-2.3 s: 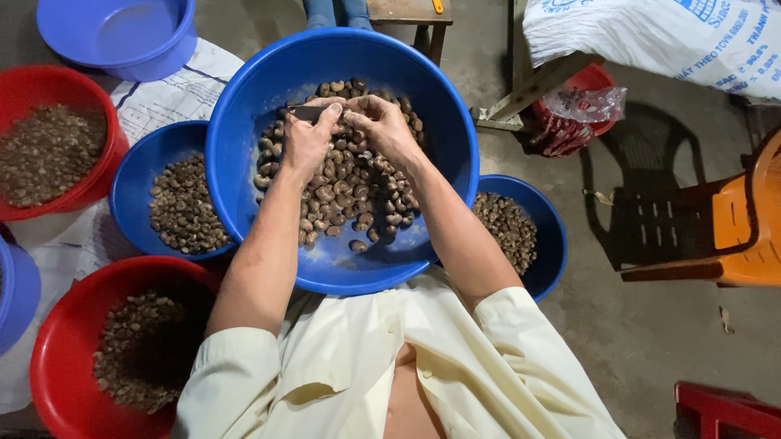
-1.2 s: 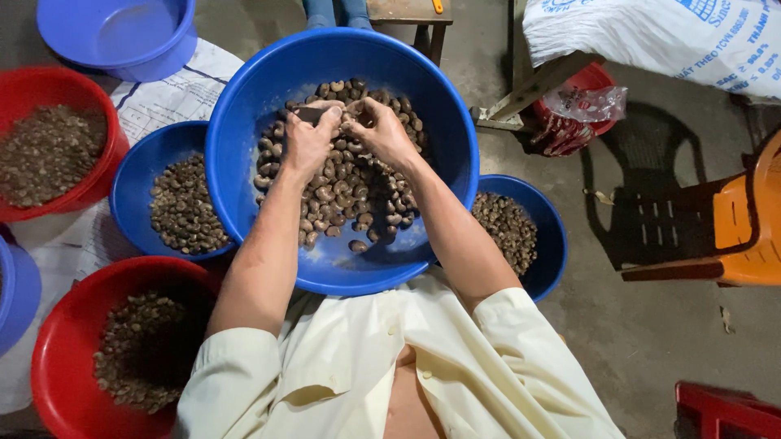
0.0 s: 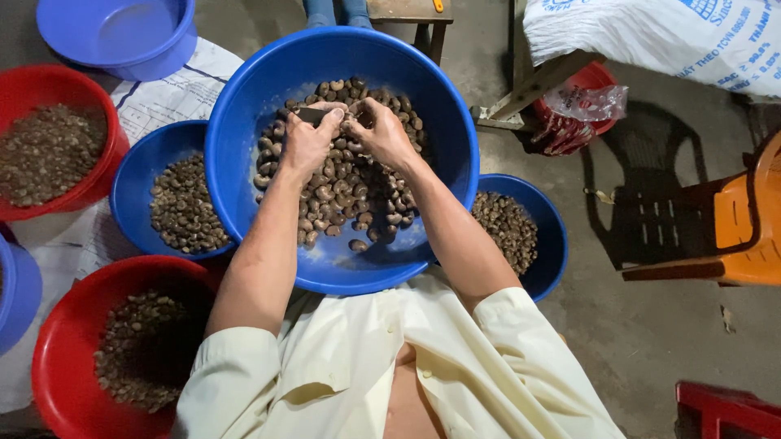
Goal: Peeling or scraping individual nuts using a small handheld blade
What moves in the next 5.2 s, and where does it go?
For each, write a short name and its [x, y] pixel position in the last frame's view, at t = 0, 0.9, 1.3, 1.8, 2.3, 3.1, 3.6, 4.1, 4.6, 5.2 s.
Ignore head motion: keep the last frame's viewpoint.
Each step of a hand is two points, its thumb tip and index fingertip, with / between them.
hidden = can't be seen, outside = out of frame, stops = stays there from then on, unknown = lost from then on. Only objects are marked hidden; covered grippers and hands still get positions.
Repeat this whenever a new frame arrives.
small dark blade: [311, 116] [313, 117] [309, 115] [309, 115] [295, 108] [319, 109] [314, 113] [317, 112] [313, 111] [307, 108]
brown cashew nut: [348, 116] [350, 117] [347, 113] [347, 113] [357, 103] hidden hidden hidden hidden hidden
left hand: [342, 109]/[347, 105] [344, 109]/[346, 107] [344, 108]/[348, 104] [342, 107]/[346, 103] [325, 97]/[331, 91] [343, 103]/[349, 100] [336, 105]/[341, 99] stops
right hand: [344, 123]/[350, 114] [347, 126]/[353, 112] [346, 116]/[346, 108] [347, 118]/[349, 110] [353, 103]/[354, 104] [507, 171]/[517, 165] [359, 159]/[359, 140] [351, 159]/[364, 152] [355, 104]/[357, 110] [357, 104]/[352, 106]

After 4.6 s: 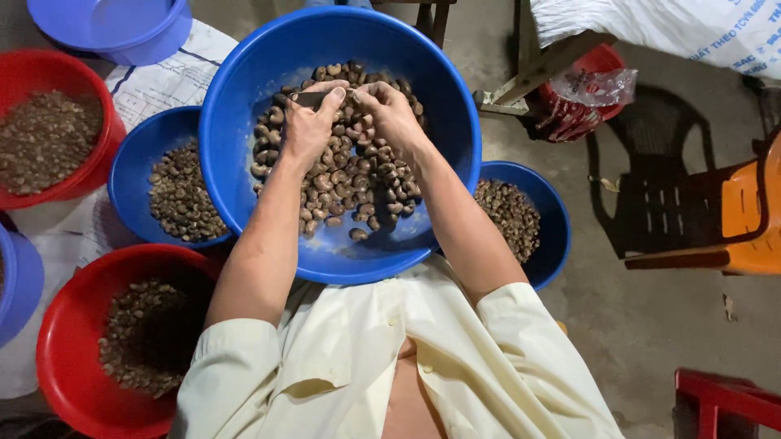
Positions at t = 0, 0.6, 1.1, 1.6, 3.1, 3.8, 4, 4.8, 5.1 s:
right hand: [355, 91]/[357, 98] [356, 91]/[351, 93] [356, 89]/[354, 93] [356, 88]/[355, 91] [353, 106]/[351, 89] [352, 104]/[350, 83] stops

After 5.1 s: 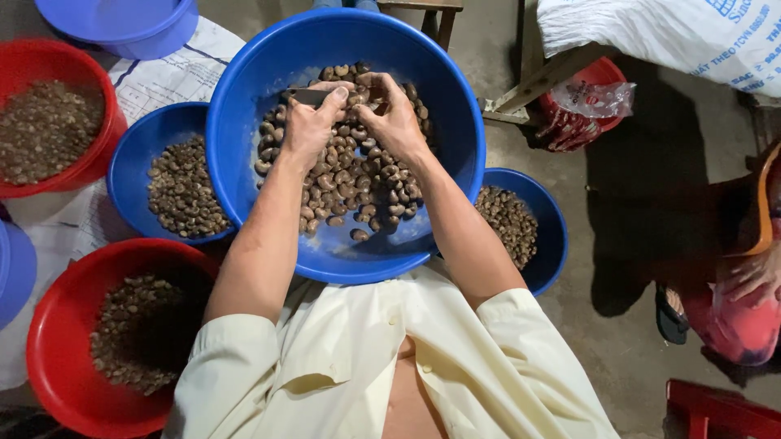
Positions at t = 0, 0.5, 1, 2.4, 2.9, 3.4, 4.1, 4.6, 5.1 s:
brown cashew nut: [355, 100] [391, 72] hidden hidden hidden hidden hidden hidden hidden
right hand: [361, 107]/[359, 83] [390, 77]/[393, 61] [512, 165]/[514, 166] [375, 117]/[378, 114] [354, 99]/[352, 102] [355, 98]/[352, 102] [353, 97]/[350, 99] [351, 98]/[348, 93] [346, 103]/[347, 91]

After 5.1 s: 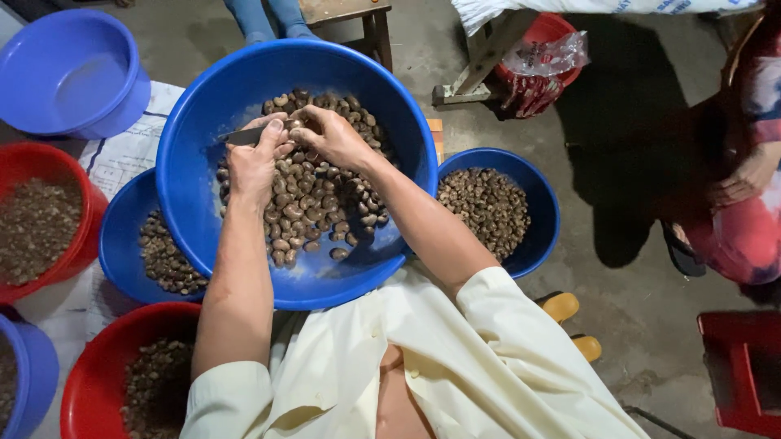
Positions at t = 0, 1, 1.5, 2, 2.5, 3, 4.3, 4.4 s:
small dark blade: [245, 137] [247, 137] [247, 136] [245, 136] [241, 136] [242, 136] [259, 133] [263, 131]
brown cashew nut: [293, 126] [292, 128] [292, 125] [289, 120] [289, 119] [285, 117] [414, 82] hidden
right hand: [291, 132]/[290, 120] [296, 130]/[296, 123] [295, 129]/[295, 123] [296, 117]/[287, 116] [294, 122]/[289, 116] [288, 119]/[281, 118] [413, 89]/[409, 75] [453, 124]/[451, 119]

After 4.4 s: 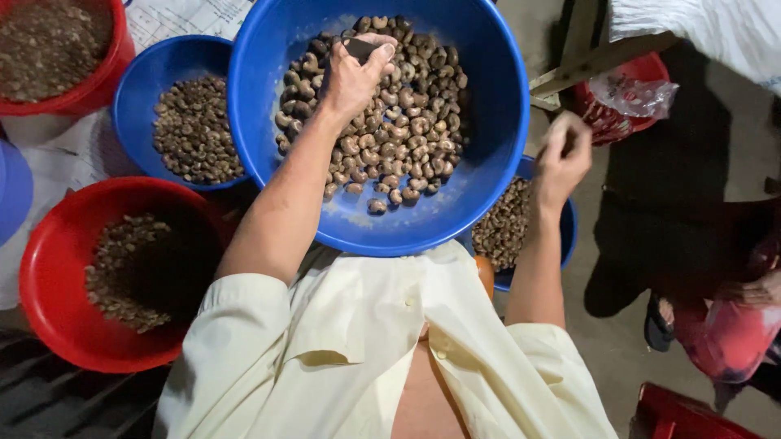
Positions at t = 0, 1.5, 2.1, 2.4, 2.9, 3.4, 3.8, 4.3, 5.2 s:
small dark blade: [361, 49] [368, 58] [350, 43] [352, 44] [342, 38] [338, 38] [336, 42] [344, 42] [348, 42]
left hand: [392, 47]/[397, 44] [393, 60]/[395, 51] [385, 37]/[389, 33] [392, 44]/[395, 38] [388, 38]/[389, 33] [386, 35]/[387, 32] [380, 38]/[383, 33] [385, 38]/[391, 34] [387, 41]/[394, 37]
right hand: [557, 127]/[555, 121] [398, 131]/[410, 107] [386, 55]/[389, 50] [391, 53]/[393, 46] [387, 54]/[389, 38] [388, 52]/[386, 39] [387, 60]/[385, 40] [392, 53]/[385, 37] [397, 45]/[385, 36]

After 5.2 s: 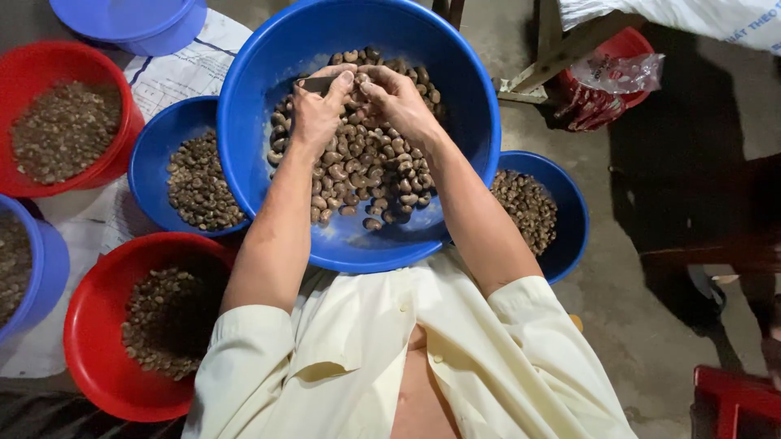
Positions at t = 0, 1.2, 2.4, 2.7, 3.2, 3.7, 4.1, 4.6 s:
small dark blade: [317, 84] [319, 85] [332, 93] [330, 92] [330, 91] [333, 93] [329, 92] [312, 85]
brown cashew nut: [361, 79] [362, 83] [370, 96] [369, 95] [371, 92] [369, 94] [367, 94] hidden
left hand: [352, 77]/[358, 72] [353, 78]/[358, 74] [360, 92]/[370, 87] [359, 91]/[367, 87] [358, 89]/[367, 86] [360, 90]/[367, 88] [360, 89]/[366, 85] [342, 74]/[348, 71]
right hand: [360, 79]/[350, 72] [361, 83]/[353, 79] [363, 105]/[372, 87] [363, 106]/[371, 76] [363, 106]/[374, 88] [362, 108]/[374, 93] [361, 106]/[374, 93] [369, 86]/[383, 74]

